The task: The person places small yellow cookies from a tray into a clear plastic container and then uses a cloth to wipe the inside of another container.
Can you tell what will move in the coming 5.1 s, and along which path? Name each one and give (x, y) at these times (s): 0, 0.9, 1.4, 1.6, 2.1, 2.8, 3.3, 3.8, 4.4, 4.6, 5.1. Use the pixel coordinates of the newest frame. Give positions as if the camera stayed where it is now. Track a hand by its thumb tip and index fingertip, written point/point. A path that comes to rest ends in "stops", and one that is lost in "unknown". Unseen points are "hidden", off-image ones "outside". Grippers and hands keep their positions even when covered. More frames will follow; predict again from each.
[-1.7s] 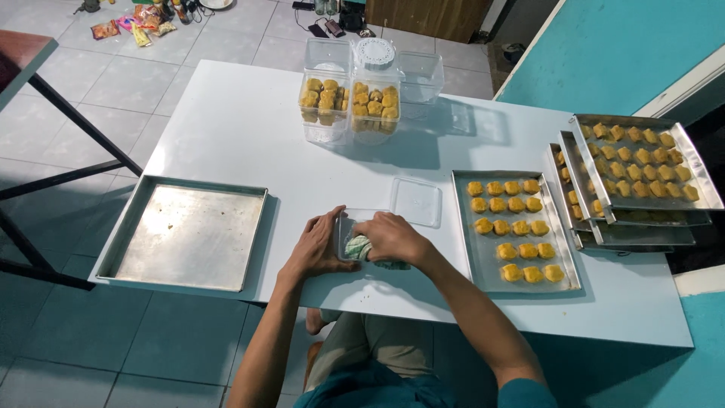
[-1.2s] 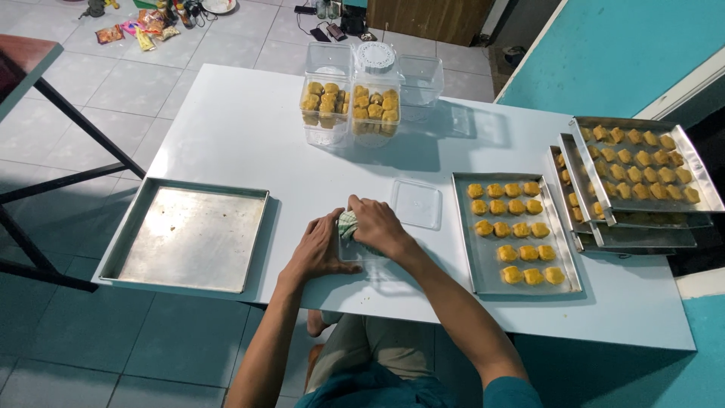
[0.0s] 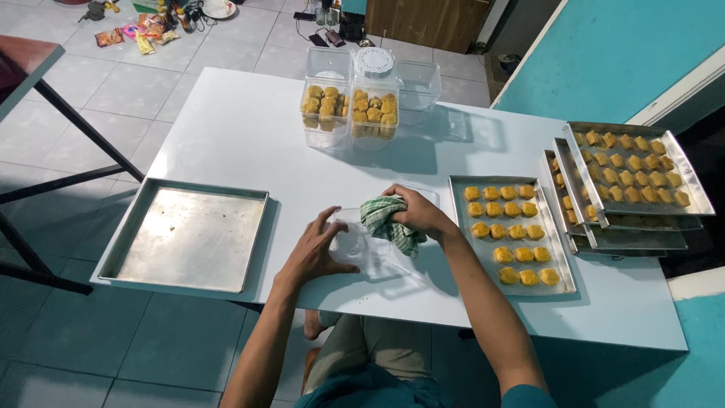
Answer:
green and white striped cloth: (387, 221) (384, 233) (356, 248) (349, 231) (358, 249) (366, 232) (386, 218) (402, 213) (400, 223) (394, 228) (375, 255)
left hand: (355, 274)/(347, 230) (354, 270)/(343, 211) (353, 274)/(336, 208) (355, 272)/(337, 208) (351, 275)/(336, 209) (352, 274)/(340, 212) (353, 277)/(341, 214) (389, 283)/(386, 237) (367, 282)/(364, 251) (358, 277)/(353, 255) (359, 271)/(358, 252)
right hand: (393, 217)/(381, 197) (391, 234)/(375, 214) (368, 247)/(348, 230) (368, 228)/(348, 219) (366, 248)/(343, 240) (377, 231)/(363, 230) (396, 217)/(374, 195) (410, 213)/(402, 189) (409, 223)/(388, 199) (407, 232)/(381, 209) (387, 257)/(362, 248)

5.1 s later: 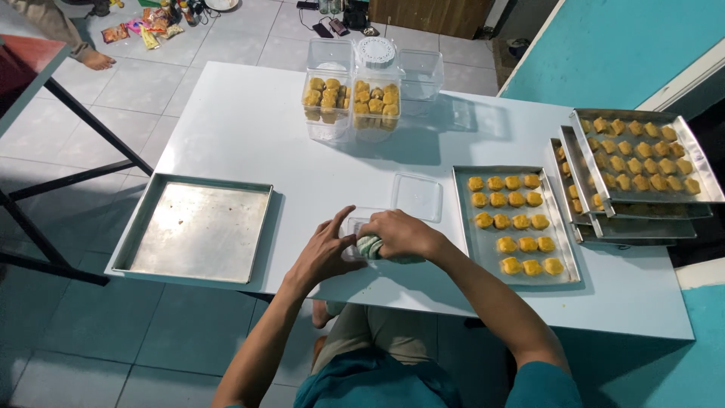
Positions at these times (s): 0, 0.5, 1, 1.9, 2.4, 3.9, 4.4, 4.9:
clear square plastic container: (366, 235) (366, 235) (360, 227) (353, 229) (341, 213) (359, 236) (356, 233) (344, 219)
green and white striped cloth: (375, 246) (378, 224) (402, 227) (396, 237) (386, 249) (401, 235) (401, 243) (390, 257)
left hand: (359, 261)/(358, 243) (358, 269)/(350, 210) (359, 261)/(332, 195) (356, 265)/(331, 198) (353, 245)/(312, 192) (356, 271)/(335, 199) (354, 268)/(332, 197) (353, 252)/(314, 191)
right hand: (387, 247)/(363, 239) (392, 228)/(359, 202) (401, 234)/(407, 209) (395, 236)/(400, 206) (389, 253)/(394, 217) (396, 234)/(402, 212) (399, 240)/(397, 222) (392, 257)/(391, 224)

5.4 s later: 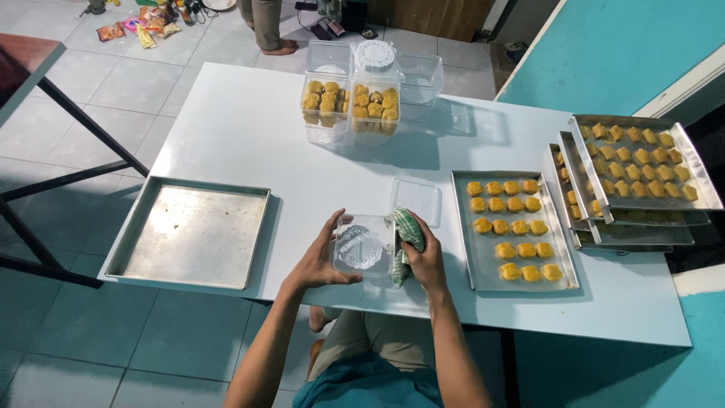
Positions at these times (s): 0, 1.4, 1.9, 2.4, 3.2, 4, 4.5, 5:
clear square plastic container: (364, 245) (352, 228) (359, 246) (358, 237) (355, 229) (353, 227) (363, 243) (352, 227)
green and white striped cloth: (406, 239) (393, 256) (403, 246) (397, 256) (396, 256) (392, 257) (404, 238) (390, 257)
left hand: (360, 281)/(342, 206) (362, 271)/(322, 205) (359, 288)/(345, 213) (361, 274)/(333, 206) (362, 263)/(330, 200) (363, 268)/(325, 204) (362, 282)/(335, 238) (363, 260)/(322, 198)
right hand: (403, 242)/(406, 210) (391, 254)/(402, 227) (403, 248)/(410, 217) (396, 255)/(403, 225) (396, 255)/(401, 225) (392, 255)/(400, 226) (404, 237)/(408, 208) (391, 257)/(398, 226)

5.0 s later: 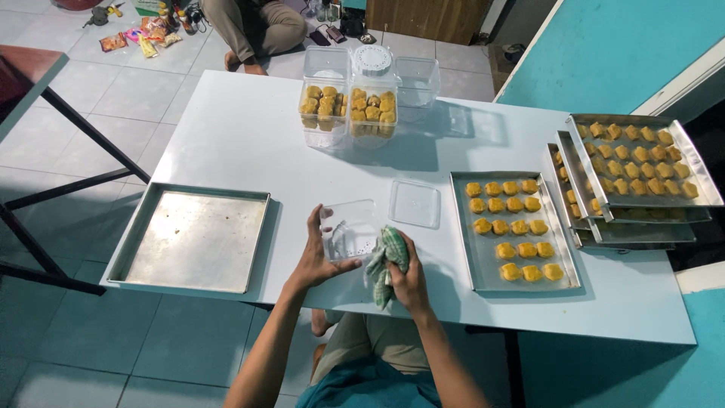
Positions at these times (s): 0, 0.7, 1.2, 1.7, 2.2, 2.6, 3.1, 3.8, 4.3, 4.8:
clear square plastic container: (350, 230) (360, 235) (363, 239) (360, 238) (358, 240) (362, 241) (364, 243) stops
green and white striped cloth: (389, 260) (415, 234) (382, 264) (398, 258) (397, 257) (376, 264) (385, 266) (382, 245) (388, 253) (384, 244)
left hand: (362, 263)/(320, 202) (359, 269)/(335, 210) (364, 275)/(346, 214) (360, 273)/(341, 211) (358, 273)/(339, 213) (359, 277)/(345, 214) (363, 280)/(347, 219) stops
right hand: (389, 260)/(396, 229) (414, 239)/(419, 207) (373, 259)/(375, 258) (381, 249)/(392, 251) (376, 250)/(386, 250) (358, 262)/(352, 252) (360, 265)/(371, 261) (387, 250)/(381, 244) (390, 257)/(387, 247) (378, 235)/(370, 215)

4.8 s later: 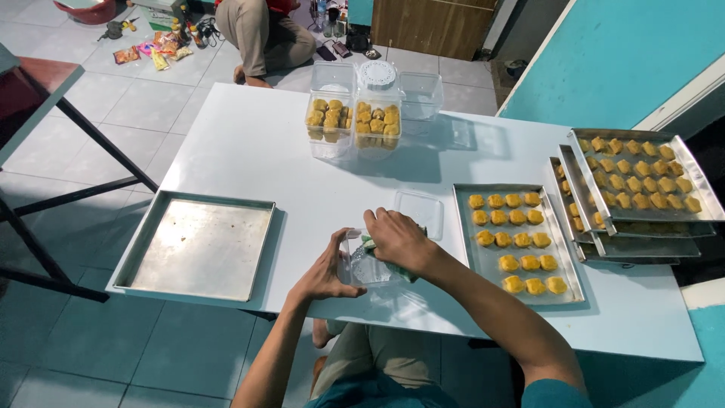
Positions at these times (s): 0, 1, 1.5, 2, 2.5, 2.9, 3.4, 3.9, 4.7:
green and white striped cloth: (387, 254) (398, 265) (389, 251) (373, 270) (402, 268) (402, 268) (384, 273) (372, 252) (397, 269)
right hand: (382, 245)/(375, 225) (400, 262)/(383, 249) (385, 242)/(375, 226) (372, 267)/(354, 250) (397, 260)/(387, 246) (394, 275)/(376, 246) (377, 276)/(368, 258) (365, 246)/(358, 226) (387, 269)/(375, 257)

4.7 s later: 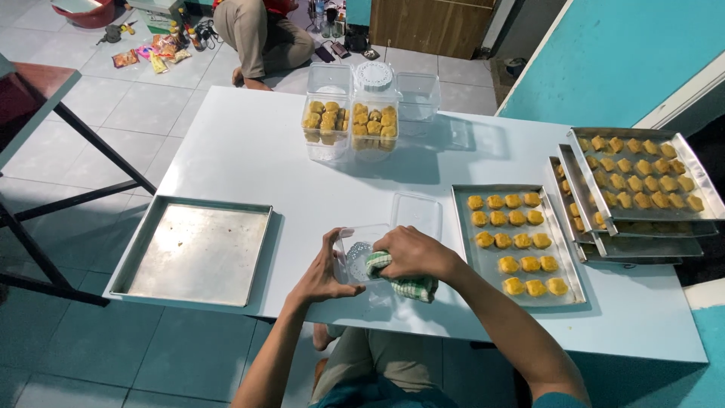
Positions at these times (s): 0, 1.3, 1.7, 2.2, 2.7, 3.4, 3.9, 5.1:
green and white striped cloth: (395, 272) (399, 269) (377, 273) (369, 253) (395, 256) (372, 264) (387, 246) (372, 252)
right hand: (385, 273)/(373, 261) (392, 263)/(382, 253) (366, 273)/(359, 260) (362, 246)/(358, 229) (389, 250)/(382, 240) (361, 259)/(358, 245) (385, 238)/(382, 225) (366, 243)/(364, 230)

